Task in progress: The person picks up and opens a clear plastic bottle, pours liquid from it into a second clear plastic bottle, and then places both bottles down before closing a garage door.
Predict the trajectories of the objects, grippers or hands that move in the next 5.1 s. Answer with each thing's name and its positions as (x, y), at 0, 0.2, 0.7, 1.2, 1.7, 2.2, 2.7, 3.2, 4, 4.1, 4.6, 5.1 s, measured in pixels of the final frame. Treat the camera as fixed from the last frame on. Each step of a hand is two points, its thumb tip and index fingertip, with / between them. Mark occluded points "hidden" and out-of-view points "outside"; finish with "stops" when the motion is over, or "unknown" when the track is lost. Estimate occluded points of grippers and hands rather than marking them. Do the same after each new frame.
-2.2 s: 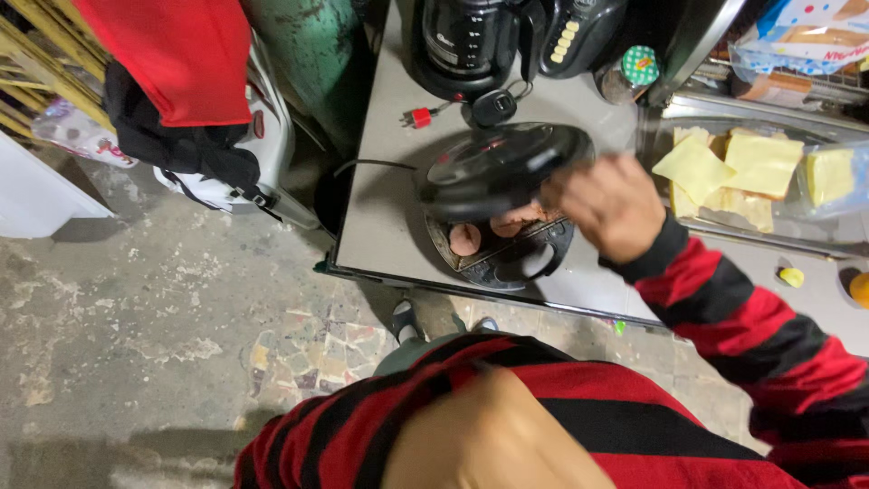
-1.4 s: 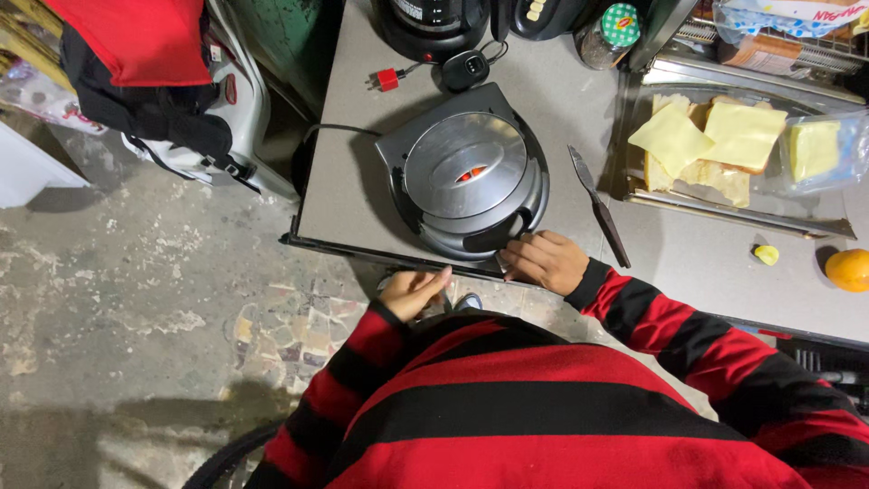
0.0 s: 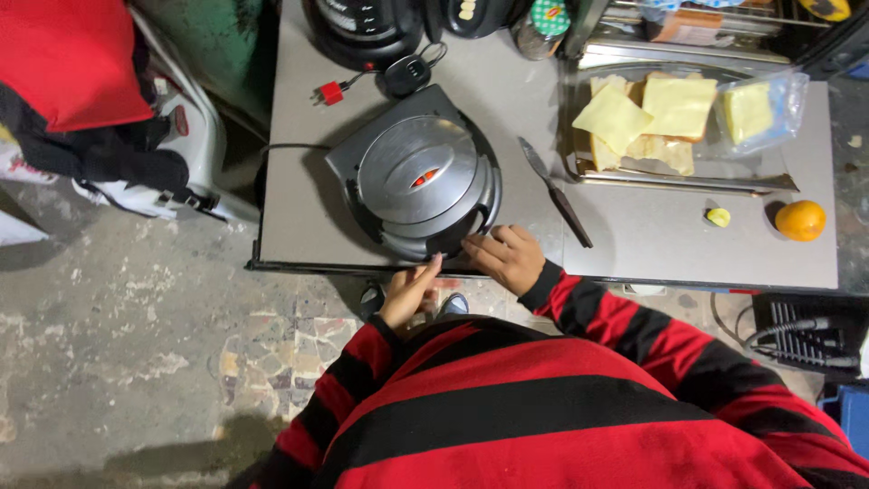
black extension socket on gray cable: hidden hidden hidden hidden hidden hidden hidden hidden outside outside (147, 47) (127, 52)
left hand: (435, 257)/(443, 273) (438, 271)/(442, 281) (460, 286)/(468, 278) (473, 334)/(477, 328) (526, 404)/(503, 405) (606, 412)/(556, 427) (516, 380)/(488, 424) (292, 344)/(306, 394) (106, 265)/(119, 300) (107, 263)/(120, 297) (133, 168)/(105, 140) (144, 104)/(166, 99)
right hand: (477, 261)/(465, 241) (492, 269)/(492, 249) (540, 277)/(549, 271) (551, 364)/(562, 360) (595, 471)/(607, 475) (663, 464)/(660, 474) (606, 390)/(593, 394) (306, 315)/(315, 302) outside outside outside outside

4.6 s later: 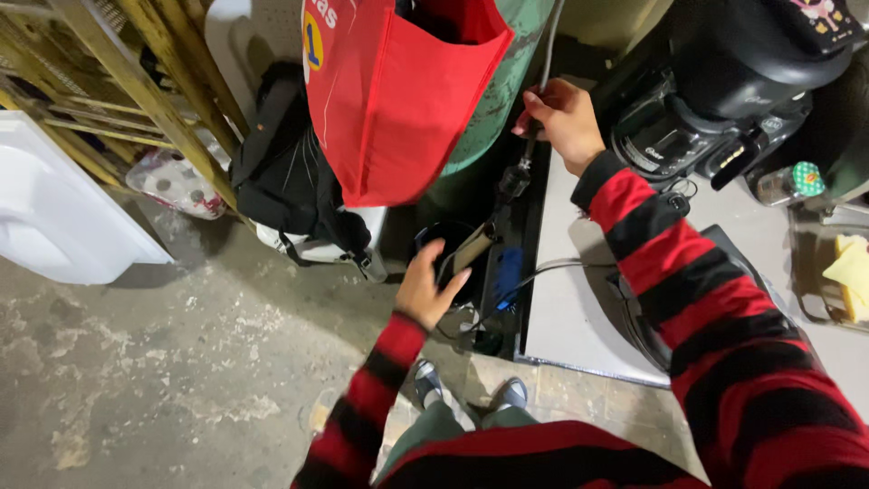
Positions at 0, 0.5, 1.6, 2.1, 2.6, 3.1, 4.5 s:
black power plug with cord: (504, 198) (505, 209) (492, 201) (481, 203) (487, 251) (468, 229) (749, 231)
black extension socket on gray cable: (515, 179) (519, 187) (511, 183) (497, 185) (526, 170) (516, 155) hidden
left hand: (466, 274)/(440, 244) (507, 226)/(509, 219) (500, 207)/(496, 209) (488, 205)/(484, 206) (490, 249)/(487, 259) (472, 232)/(468, 236) (736, 257)/(741, 220)
right hand: (529, 94)/(529, 96) (532, 143)/(522, 129) (508, 180)/(494, 205) (497, 178)/(483, 201) (526, 160)/(510, 183) (502, 151)/(504, 157) (612, 386)/(613, 377)

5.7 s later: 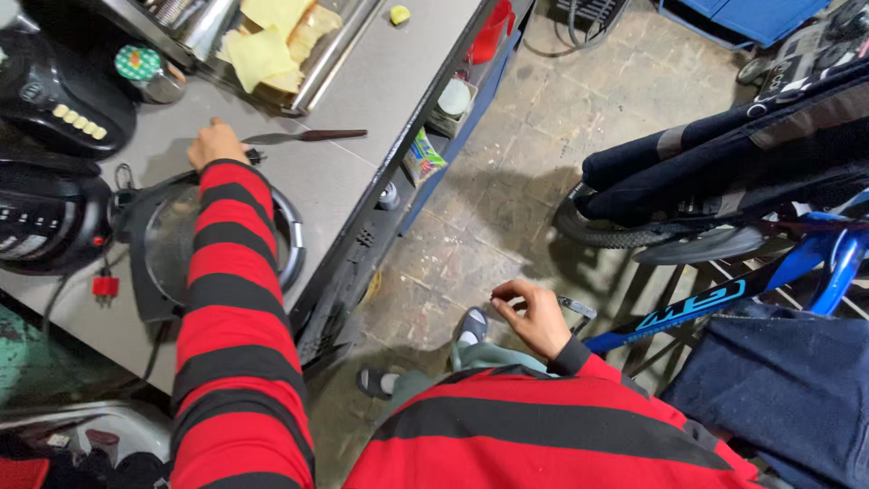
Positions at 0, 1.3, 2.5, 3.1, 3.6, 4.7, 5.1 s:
large clear plastic bottle: hidden hidden hidden outside outside (494, 183) (535, 168)
white bottle cap: hidden hidden hidden outside outside (511, 156) (561, 143)
left hand: (243, 147)/(217, 129) (520, 119)/(509, 126) (528, 76)/(520, 83) (559, 50)/(541, 45) (562, 19)/outside (508, 201)/(483, 166) (540, 191)/(521, 149)
right hand: (494, 304)/(495, 296) (543, 71)/(553, 67) outside outside outside (506, 160)/(525, 155) (556, 150)/(580, 140)

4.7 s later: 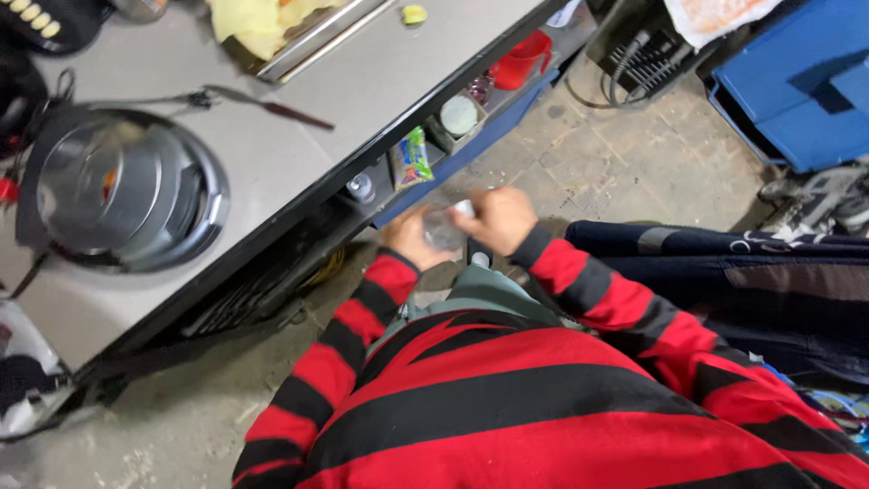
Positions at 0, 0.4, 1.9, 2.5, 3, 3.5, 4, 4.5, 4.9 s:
large clear plastic bottle: (443, 228) (486, 231) (480, 233) (474, 232) (440, 193) (440, 140) (397, 150) (375, 223) (377, 252)
white bottle cap: (464, 209) (515, 218) hidden hidden hidden (453, 111) (424, 155) (394, 198) (371, 233)
left hand: (451, 252)/(438, 207) (482, 256)/(479, 206) (485, 260)/(488, 213) (475, 261)/(476, 206) (453, 221)/(444, 177) (455, 168)/(436, 116) (429, 160)/(385, 131) (403, 217)/(359, 210) (403, 242)/(363, 239)
right hand: (450, 215)/(475, 216) (498, 227)/(529, 226) (510, 245)/(520, 223) (519, 244)/(492, 224) (464, 192)/(467, 168) (484, 116)/(459, 102) (422, 125)/(402, 111) (396, 204)/(351, 200) (396, 235)/(358, 237)

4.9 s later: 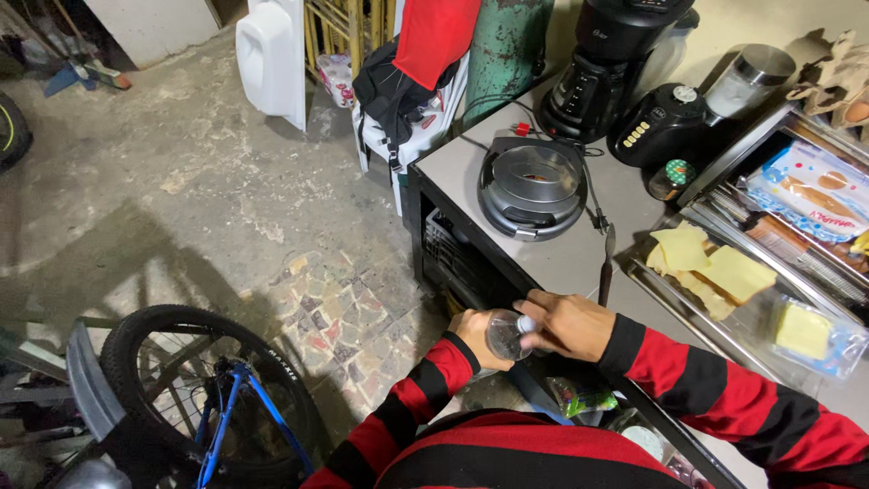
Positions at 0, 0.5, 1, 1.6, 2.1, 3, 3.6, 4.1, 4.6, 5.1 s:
large clear plastic bottle: (505, 334) (494, 341) (458, 344) (396, 296) (305, 207) (246, 56) outside outside outside outside
white bottle cap: (525, 323) (557, 290) (556, 274) (539, 264) (539, 264) hidden hidden hidden hidden hidden
left hand: (515, 356)/(515, 323) (500, 364)/(498, 322) (471, 367)/(459, 319) (415, 309)/(396, 271) (321, 213)/(302, 183) (224, 72)/(185, 58) outside outside outside outside
right hand: (527, 342)/(522, 313) (551, 302)/(548, 281) (551, 274)/(565, 260) (507, 269)/(532, 254) (296, 253)/(299, 210) (240, 81)/(249, 42) (265, 18)/outside outside outside outside

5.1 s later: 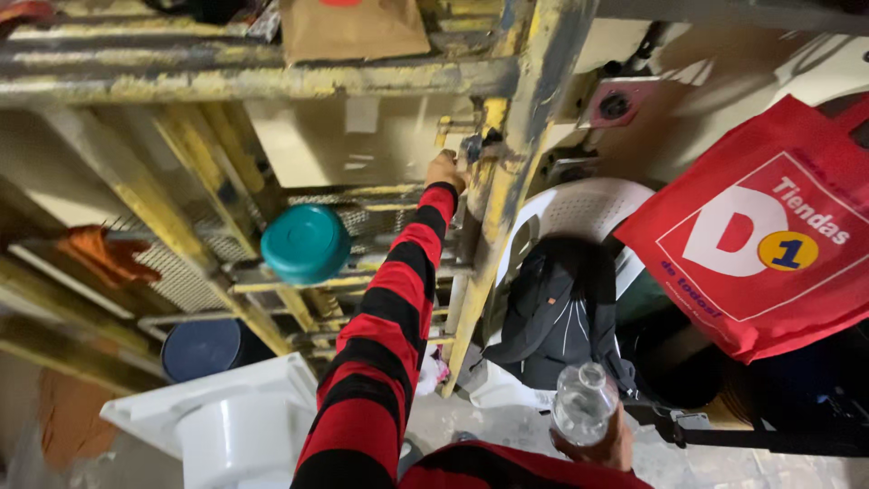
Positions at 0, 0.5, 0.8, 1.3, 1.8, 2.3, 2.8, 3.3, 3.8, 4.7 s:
large clear plastic bottle: (584, 405) (584, 397) (576, 376) (539, 348) (489, 346) (435, 380) (388, 437) (372, 471) (377, 469) (384, 456)
small clear bottle with yellow neck ring: hidden hidden (424, 157) (369, 321) (361, 471) outside outside outside outside outside
left hand: (471, 169)/(454, 155) (472, 174)/(453, 158) (438, 195)/(408, 188) (395, 352)/(353, 335) outside/(327, 486) outside outside outside outside outside
right hand: (551, 430)/(590, 381) (548, 424)/(586, 375) (548, 407)/(581, 356) (528, 382)/(545, 326) (495, 386)/(486, 314) (451, 396)/(423, 354) (405, 426)/(369, 415) (375, 454)/(342, 455) (378, 447)/(350, 455) (383, 437)/(355, 443)

